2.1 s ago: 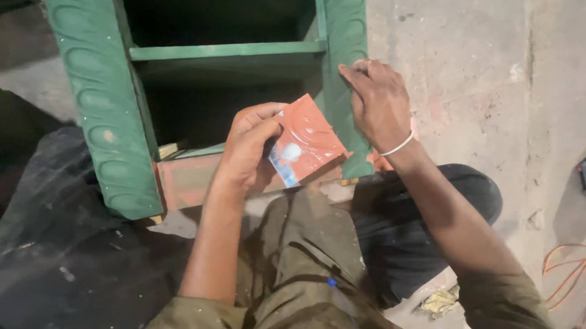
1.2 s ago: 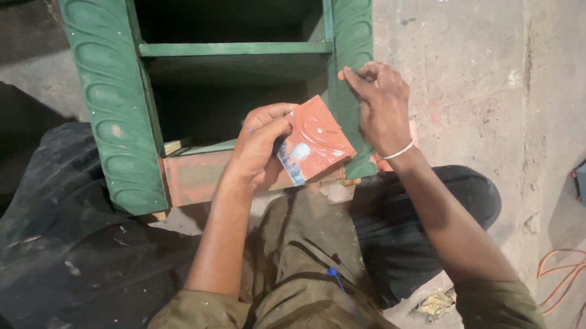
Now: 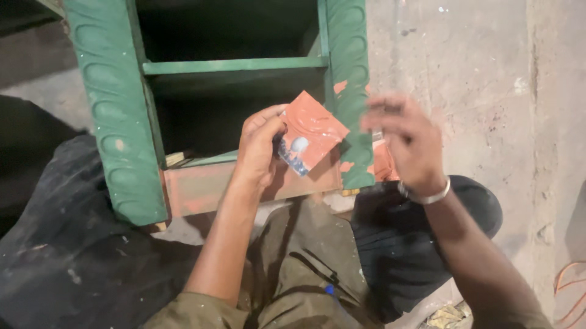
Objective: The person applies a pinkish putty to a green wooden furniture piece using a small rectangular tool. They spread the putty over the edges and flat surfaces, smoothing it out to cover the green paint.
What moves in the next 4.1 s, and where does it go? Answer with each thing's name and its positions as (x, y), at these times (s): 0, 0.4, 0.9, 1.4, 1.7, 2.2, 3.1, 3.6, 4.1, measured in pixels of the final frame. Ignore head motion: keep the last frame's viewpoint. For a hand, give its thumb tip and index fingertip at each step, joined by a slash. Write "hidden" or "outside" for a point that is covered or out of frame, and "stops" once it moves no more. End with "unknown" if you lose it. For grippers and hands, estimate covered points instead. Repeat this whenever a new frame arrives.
putty-covered rectangular metal scraper: (309, 133) (320, 135) (319, 133) (312, 145) (317, 144) (317, 144) (315, 149) (314, 145) (317, 139)
left hand: (286, 120)/(302, 110) (295, 120)/(312, 112) (293, 123)/(312, 112) (291, 132)/(313, 114) (299, 124)/(317, 116) (294, 129)/(313, 119) (293, 132)/(309, 124) (294, 127)/(311, 120) (293, 124)/(313, 111)
right hand: (393, 135)/(369, 122) (383, 53)/(364, 40) (384, 52)/(356, 40) (376, 141)/(341, 128) (372, 123)/(348, 113) (375, 63)/(354, 45) (380, 60)/(353, 36) (379, 61)/(352, 37) (365, 98)/(336, 98)

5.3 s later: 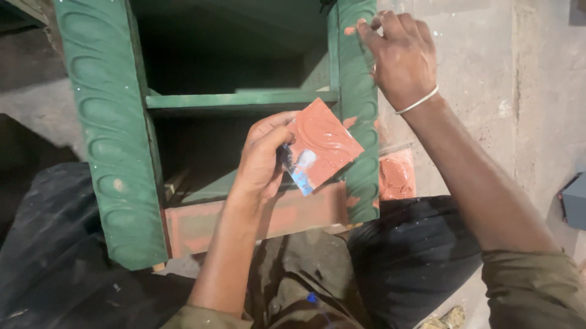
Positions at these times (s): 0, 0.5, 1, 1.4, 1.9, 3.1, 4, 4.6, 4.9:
putty-covered rectangular metal scraper: (320, 146) (325, 146) (329, 171) (311, 127) (300, 130) (301, 128) (328, 168) (307, 117) (304, 122)
left hand: (291, 135)/(310, 117) (298, 134)/(317, 117) (316, 149)/(333, 144) (281, 107)/(300, 104) (271, 112)/(291, 107) (272, 108)/(290, 105) (324, 139)/(337, 139) (272, 102)/(292, 93) (273, 106)/(292, 97)
right hand: (380, 54)/(362, 31) (380, 79)/(343, 53) (390, 187)/(356, 167) (389, 150)/(368, 124) (391, 130)/(376, 116) (378, 177)/(349, 159) (384, 186)/(348, 158) (388, 11)/outside (390, 1)/outside

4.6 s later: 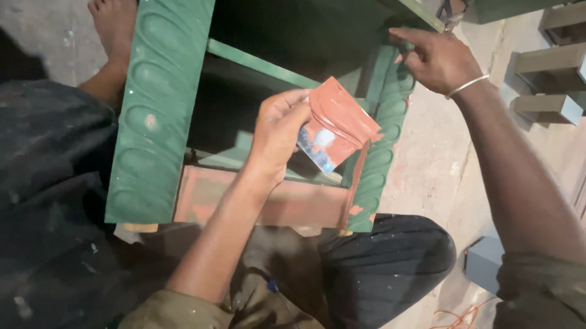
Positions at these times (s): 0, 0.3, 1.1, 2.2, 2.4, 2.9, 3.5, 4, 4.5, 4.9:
putty-covered rectangular metal scraper: (336, 124) (331, 128) (331, 136) (331, 136) (331, 133) (345, 189) (296, 163) (188, 25) (166, 4) (160, 2)
left hand: (309, 103)/(328, 100) (307, 107)/(324, 104) (308, 113)/(325, 111) (309, 112)/(326, 109) (308, 111)/(325, 107) (342, 161)/(358, 160) (288, 132)/(301, 135) (126, 5)/outside outside outside
right hand: (410, 56)/(392, 31) (417, 48)/(393, 26) (418, 72)/(390, 53) (413, 107)/(383, 88) (406, 130)/(381, 105) (388, 204)/(380, 163) (342, 208)/(326, 171) outside outside outside

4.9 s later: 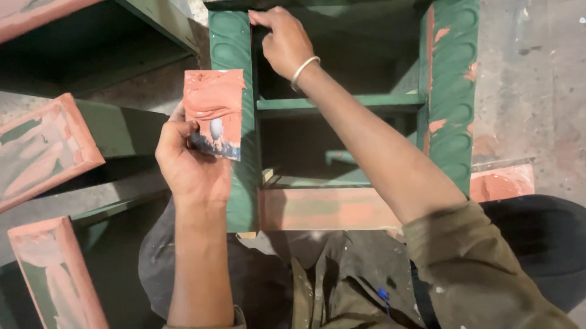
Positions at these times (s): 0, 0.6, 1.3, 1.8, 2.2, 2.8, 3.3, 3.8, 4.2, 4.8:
putty-covered rectangular metal scraper: (213, 113) (217, 115) (208, 104) (282, 168) (307, 174) (216, 122) (226, 137) (311, 181) (332, 198) (322, 185)
left hand: (187, 122)/(198, 86) (188, 122)/(196, 86) (180, 122)/(190, 84) (251, 159)/(276, 134) (280, 160)/(304, 141) (187, 132)/(196, 97) (196, 141)/(206, 113) (291, 166)/(317, 146) (312, 176)/(337, 162) (303, 168)/(325, 156)
right hand: (276, 37)/(253, 16) (270, 53)/(248, 39) (278, 113)/(254, 93) (354, 187)/(316, 157) (373, 194)/(333, 170) (293, 83)/(275, 63) (288, 102)/(261, 90) (390, 196)/(352, 176) (396, 199)/(370, 164) (386, 208)/(333, 198)

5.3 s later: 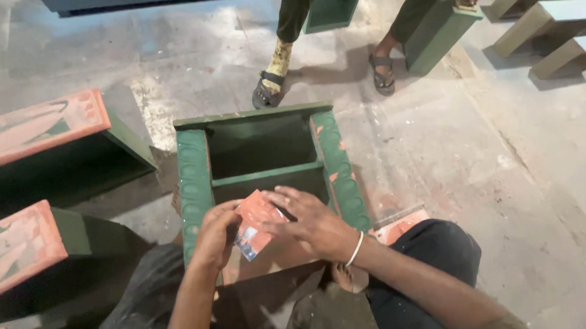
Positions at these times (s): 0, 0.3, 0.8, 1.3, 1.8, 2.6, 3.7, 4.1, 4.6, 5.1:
putty-covered rectangular metal scraper: (259, 224) (233, 207) (173, 193) (176, 193) (183, 194) (183, 197) (262, 245) (253, 240) (170, 224) (152, 223)
left hand: (240, 220)/(253, 206) (211, 203)/(221, 189) (149, 206)/(155, 184) (153, 205)/(159, 182) (161, 204)/(167, 182) (160, 209)/(166, 188) (245, 241)/(261, 222) (234, 231)/(245, 224) (146, 237)/(153, 215) (128, 238)/(133, 218)
right hand: (298, 238)/(261, 230) (292, 215)/(266, 207) (231, 197)/(217, 182) (238, 204)/(218, 190) (232, 200)/(218, 189) (229, 253)/(219, 239) (303, 235)/(270, 221) (290, 247)/(262, 251) (240, 256)/(224, 252) (237, 248)/(219, 246)

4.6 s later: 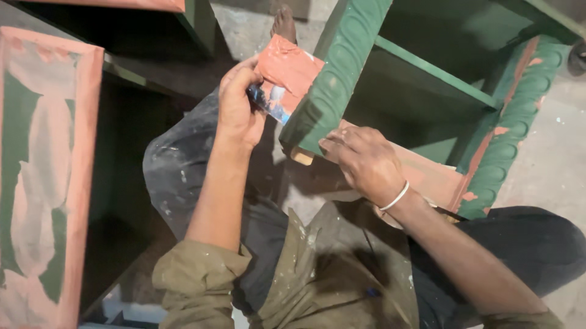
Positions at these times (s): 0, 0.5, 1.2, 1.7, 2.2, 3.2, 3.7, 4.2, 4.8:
putty-covered rectangular metal scraper: (285, 78) (268, 63) (320, 131) (265, 54) (271, 60) (273, 65) (278, 67) (283, 76) (290, 87)
left hand: (256, 75)/(273, 54) (239, 63)/(252, 43) (305, 110)/(327, 106) (236, 57)/(247, 34) (239, 61)/(252, 39) (240, 66)/(255, 41) (247, 70)/(260, 49) (253, 77)/(268, 53) (261, 84)/(278, 64)
right hand: (334, 159)/(324, 145) (338, 150)/(324, 137) (378, 131)/(344, 115) (336, 122)/(315, 106) (330, 116)/(302, 93) (360, 94)/(337, 79) (347, 81)/(325, 59) (358, 82)/(337, 67) (369, 106)/(349, 82)

